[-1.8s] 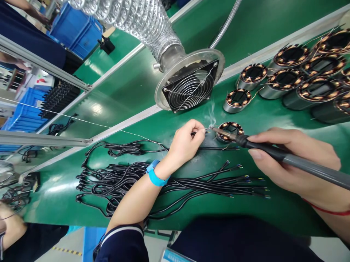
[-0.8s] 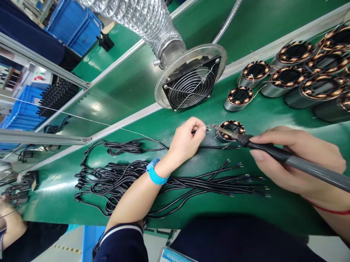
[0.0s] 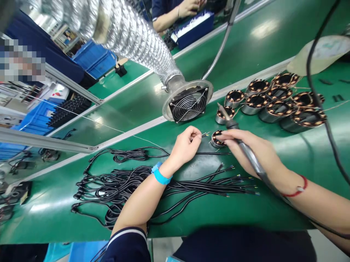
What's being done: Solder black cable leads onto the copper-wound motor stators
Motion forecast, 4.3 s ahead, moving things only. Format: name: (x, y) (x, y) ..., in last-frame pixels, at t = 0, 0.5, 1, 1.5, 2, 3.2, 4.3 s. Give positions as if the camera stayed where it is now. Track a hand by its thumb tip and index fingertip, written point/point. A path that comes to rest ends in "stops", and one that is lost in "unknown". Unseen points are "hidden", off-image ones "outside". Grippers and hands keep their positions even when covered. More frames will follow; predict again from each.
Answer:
soldering iron: (241, 141) (230, 140) (230, 140) (246, 142) (259, 169) (253, 154) (233, 149)
black cable: (138, 153) (132, 155) (138, 151) (139, 151) (142, 149) (144, 149) (141, 151)
left hand: (199, 135)/(200, 138) (204, 138)/(203, 142) (201, 140)/(202, 144) (202, 141)/(204, 144) (202, 142)/(203, 145) (202, 140)/(204, 144) (209, 144)/(213, 145)
right hand: (225, 140)/(218, 133) (214, 138)/(213, 125) (214, 140)/(210, 127) (226, 136)/(220, 123) (239, 161)/(243, 161) (235, 153)/(225, 138) (215, 144)/(213, 129)

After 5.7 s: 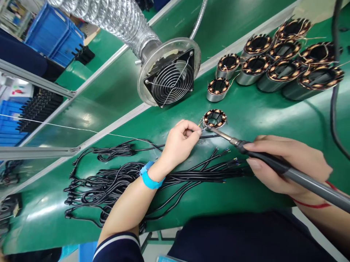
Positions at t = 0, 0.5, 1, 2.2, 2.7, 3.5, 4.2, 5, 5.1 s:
soldering iron: (276, 164) (271, 164) (260, 141) (224, 132) (228, 131) (234, 109) (225, 124) (227, 132) (227, 133)
copper-wound motor stator: (214, 120) (214, 120) (214, 120) (212, 129) (212, 128) (168, 113) stops
copper-wound motor stator: (218, 89) (218, 89) (218, 89) (218, 89) (218, 89) (215, 91) (209, 128) (210, 132) (209, 131)
left hand: (200, 132)/(199, 133) (200, 130)/(199, 133) (201, 131)/(200, 133) (198, 127)/(191, 132) (200, 123)/(196, 134) (139, 102)/(146, 100) (195, 128)/(190, 133) (193, 128)/(192, 135) (195, 126)/(193, 133)
right hand: (244, 154)/(240, 151) (240, 152)/(236, 152) (235, 139)/(224, 122) (206, 132)/(197, 117) (208, 131)/(199, 117) (219, 103)/(214, 85) (205, 136)/(205, 119) (210, 137)/(202, 123) (209, 137)/(201, 124)

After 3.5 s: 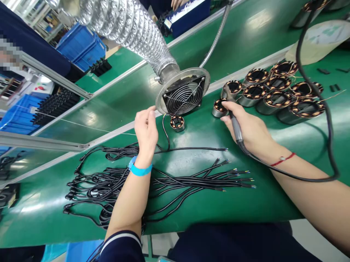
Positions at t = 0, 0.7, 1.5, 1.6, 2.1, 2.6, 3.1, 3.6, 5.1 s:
soldering iron: (235, 125) (227, 137) (228, 144) (229, 145) (232, 137) (240, 134) (253, 133) (251, 135) (244, 142)
copper-wound motor stator: (220, 108) (213, 139) (214, 142) (214, 142) (218, 135) (221, 131) (217, 133) stops
black cable: (159, 152) (159, 152) (159, 152) (159, 152) (149, 152) (148, 152) (149, 154) stops
left hand: (155, 110)/(161, 109) (201, 138)/(196, 141) (199, 138)/(198, 143) (201, 136)/(199, 142) (209, 147)/(205, 151) (207, 151)/(205, 147) (205, 146)/(203, 146) (206, 145)/(205, 145) (216, 146)/(211, 149)
right hand: (222, 119)/(219, 104) (209, 146)/(210, 131) (213, 146)/(207, 134) (213, 147)/(206, 135) (214, 141)/(211, 127) (224, 136)/(218, 118) (226, 137)/(232, 117) (223, 137)/(230, 119) (218, 143)/(221, 129)

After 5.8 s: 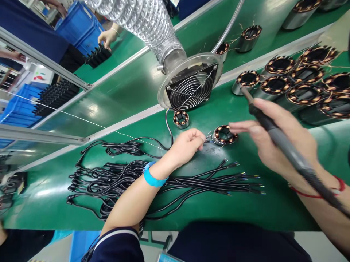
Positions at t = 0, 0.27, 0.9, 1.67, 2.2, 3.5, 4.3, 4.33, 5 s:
soldering iron: (275, 133) (283, 146) (272, 152) (273, 154) (258, 144) (238, 143) (276, 143) (281, 145) (285, 167)
right hand: (244, 128)/(245, 103) (253, 141)/(246, 135) (248, 148)/(236, 149) (247, 148)/(235, 149) (234, 144)/(232, 126) (216, 139)/(214, 123) (245, 137)/(243, 123) (248, 139)/(246, 129) (254, 155)/(249, 162)

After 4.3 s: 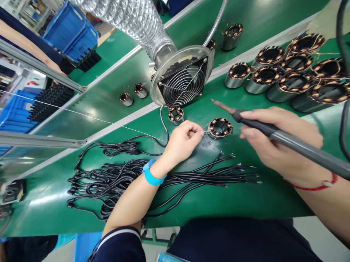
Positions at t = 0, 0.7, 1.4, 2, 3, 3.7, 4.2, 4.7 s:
soldering iron: (271, 132) (275, 153) (247, 135) (230, 135) (236, 138) (271, 136) (289, 153) (293, 149)
left hand: (201, 133)/(202, 136) (202, 133)/(202, 136) (201, 132)/(202, 135) (204, 133)/(204, 137) (202, 132)/(207, 137) (204, 138)/(206, 141) stops
right hand: (239, 128)/(236, 119) (246, 144)/(241, 151) (224, 133)/(221, 113) (216, 132)/(208, 120) (221, 135)/(209, 124) (241, 131)/(234, 120) (259, 143)/(246, 150) (259, 141)/(243, 141)

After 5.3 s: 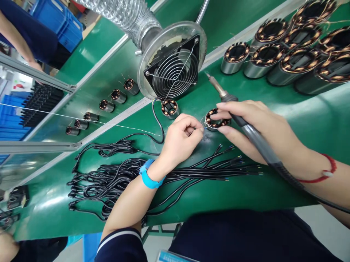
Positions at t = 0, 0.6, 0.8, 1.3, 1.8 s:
soldering iron: (246, 128) (229, 131) (234, 131) (232, 129) (261, 117)
copper-wound motor stator: (217, 119) (214, 130) (217, 132) (215, 130) (178, 122)
left hand: (198, 130)/(202, 132) (197, 128)/(192, 131) (207, 130)/(199, 132) (209, 132)/(209, 143) (160, 112)/(163, 108)
right hand: (220, 126)/(211, 107) (212, 131)/(198, 116) (212, 135)/(201, 115) (212, 123)/(203, 111) (235, 117)/(228, 99)

